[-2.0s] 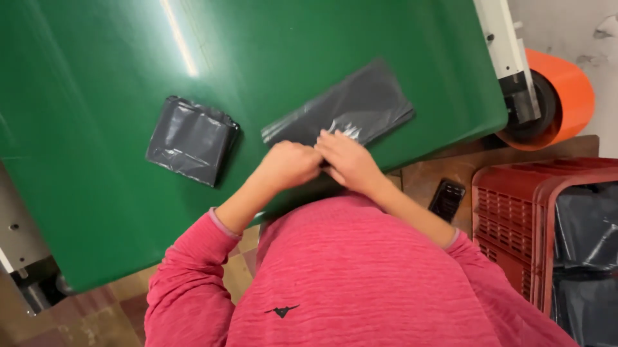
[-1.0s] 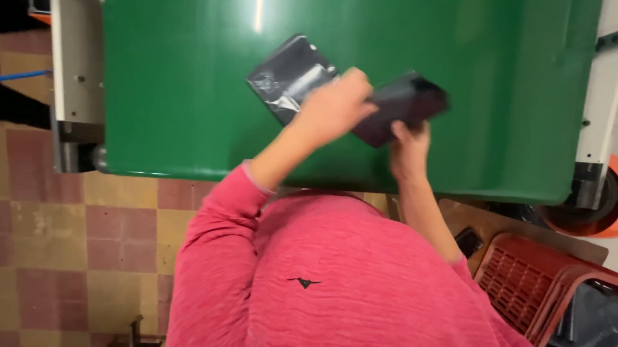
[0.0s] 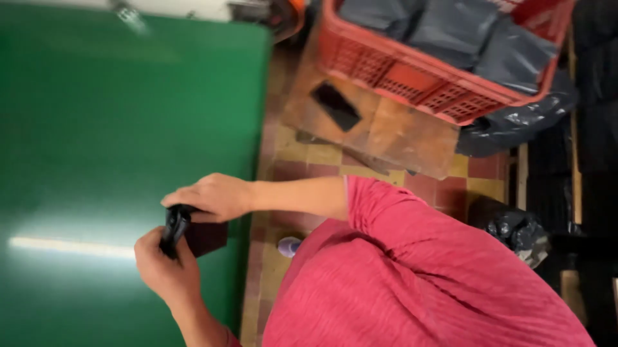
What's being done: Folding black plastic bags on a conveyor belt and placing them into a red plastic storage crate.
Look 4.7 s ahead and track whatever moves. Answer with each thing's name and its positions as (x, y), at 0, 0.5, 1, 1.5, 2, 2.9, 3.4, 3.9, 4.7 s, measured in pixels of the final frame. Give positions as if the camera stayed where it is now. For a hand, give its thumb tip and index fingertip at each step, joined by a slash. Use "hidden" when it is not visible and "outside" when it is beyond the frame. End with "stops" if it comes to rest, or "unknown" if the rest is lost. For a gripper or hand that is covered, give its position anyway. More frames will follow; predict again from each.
black plastic bag: (191, 231) outside outside hidden hidden hidden hidden hidden hidden
folded black plastic bag: (183, 233) outside hidden hidden hidden hidden hidden hidden hidden
black plastic bag: hidden hidden outside outside (235, 314) outside (164, 332) (166, 330) (228, 317)
left hand: (181, 234)/(165, 231) (251, 194)/(235, 186) (257, 233)/(236, 238) (294, 266)/(264, 286) (320, 292)/(291, 289) outside outside outside outside
right hand: (193, 224)/(166, 200) outside outside (318, 174)/(298, 167) (319, 262)/(298, 244) (156, 314)/(167, 336) (103, 306)/(84, 298) (131, 307)/(111, 317) outside

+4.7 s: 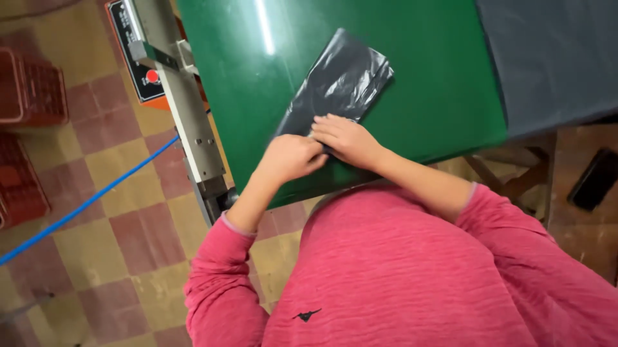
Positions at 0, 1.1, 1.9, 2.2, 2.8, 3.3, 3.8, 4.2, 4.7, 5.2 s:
black plastic bag: (336, 94) (401, 86) stops
black plastic bag: (552, 60) (522, 74) outside outside outside outside (614, 19) (609, 20) outside (490, 62)
left hand: (318, 149)/(307, 148) (490, 173)/(514, 130) outside outside outside (575, 8)/outside outside/(605, 63) outside outside (506, 80)/(492, 69)
right hand: (326, 144)/(312, 127) (516, 146)/(498, 133) outside outside outside outside (608, 77)/(613, 52) outside outside (518, 69)/(515, 54)

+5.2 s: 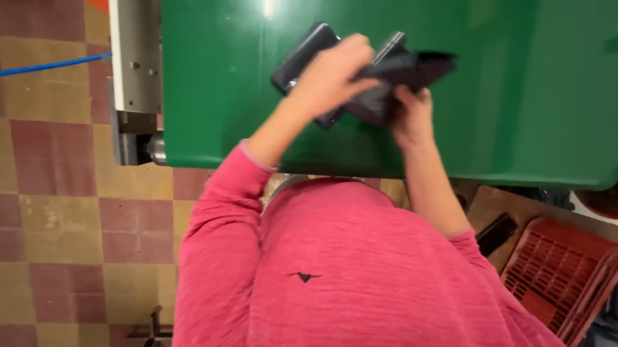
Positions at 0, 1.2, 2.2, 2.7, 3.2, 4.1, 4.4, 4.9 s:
black plastic bag: (303, 60) (313, 109) hidden hidden hidden hidden hidden (369, 96)
black plastic bag: (396, 82) (280, 87) outside (323, 101) (322, 124) (340, 106) (351, 124) (349, 121)
left hand: (376, 86)/(366, 65) (282, 92)/(268, 67) (304, 20)/(295, 7) (275, 148)/(286, 141) (279, 148)/(289, 140) (302, 100)/(296, 86) (299, 123)/(295, 111) (302, 115)/(291, 107)
right hand: (403, 91)/(409, 77) (348, 118)/(336, 107) (362, 31)/outside (326, 161)/(315, 147) (308, 103)/(298, 76) (350, 134)/(357, 140) (352, 152)/(358, 156) (358, 143)/(360, 143)

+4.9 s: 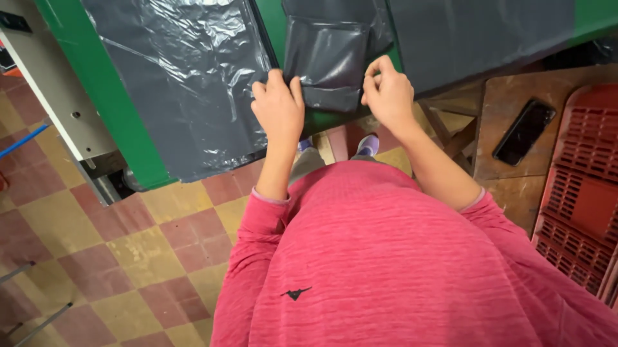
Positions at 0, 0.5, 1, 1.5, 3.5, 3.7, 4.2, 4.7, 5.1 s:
black plastic bag: (357, 13) (357, 13) hidden hidden (275, 67) (287, 86) (291, 82) (288, 45) (279, 37)
black plastic bag: (326, 66) (350, 53) (311, 11) (328, 25) (356, 2) stops
left hand: (296, 76)/(281, 75) (316, 54)/(301, 54) (156, 58)/(133, 59) (27, 44)/outside (246, 93)/(233, 75) (280, 168)/(284, 166) (276, 139)/(282, 126) (254, 56)/(244, 62) (248, 37)/(223, 39)
right hand: (369, 75)/(371, 73) (366, 53)/(391, 24) outside (358, 2)/outside unknown

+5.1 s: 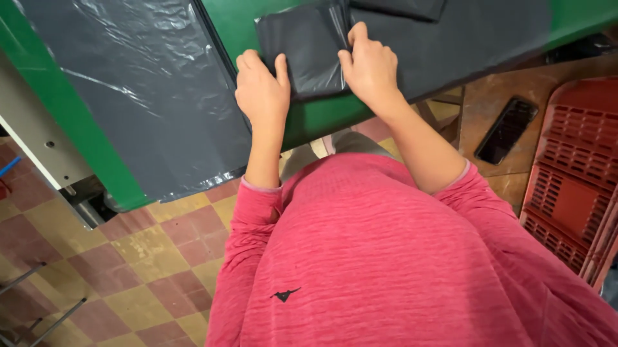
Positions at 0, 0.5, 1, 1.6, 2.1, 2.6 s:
black plastic bag: (307, 50) (372, 25) (369, 1) (456, 14) (592, 207) outside
black plastic bag: (401, 9) hidden hidden (487, 32) outside outside
left hand: (282, 55)/(257, 57) (340, 6)/(322, 7) outside outside (587, 206)/outside (367, 124)/(370, 112)
right hand: (341, 51)/(355, 40) outside outside (476, 6)/outside (576, 201)/(609, 181) outside

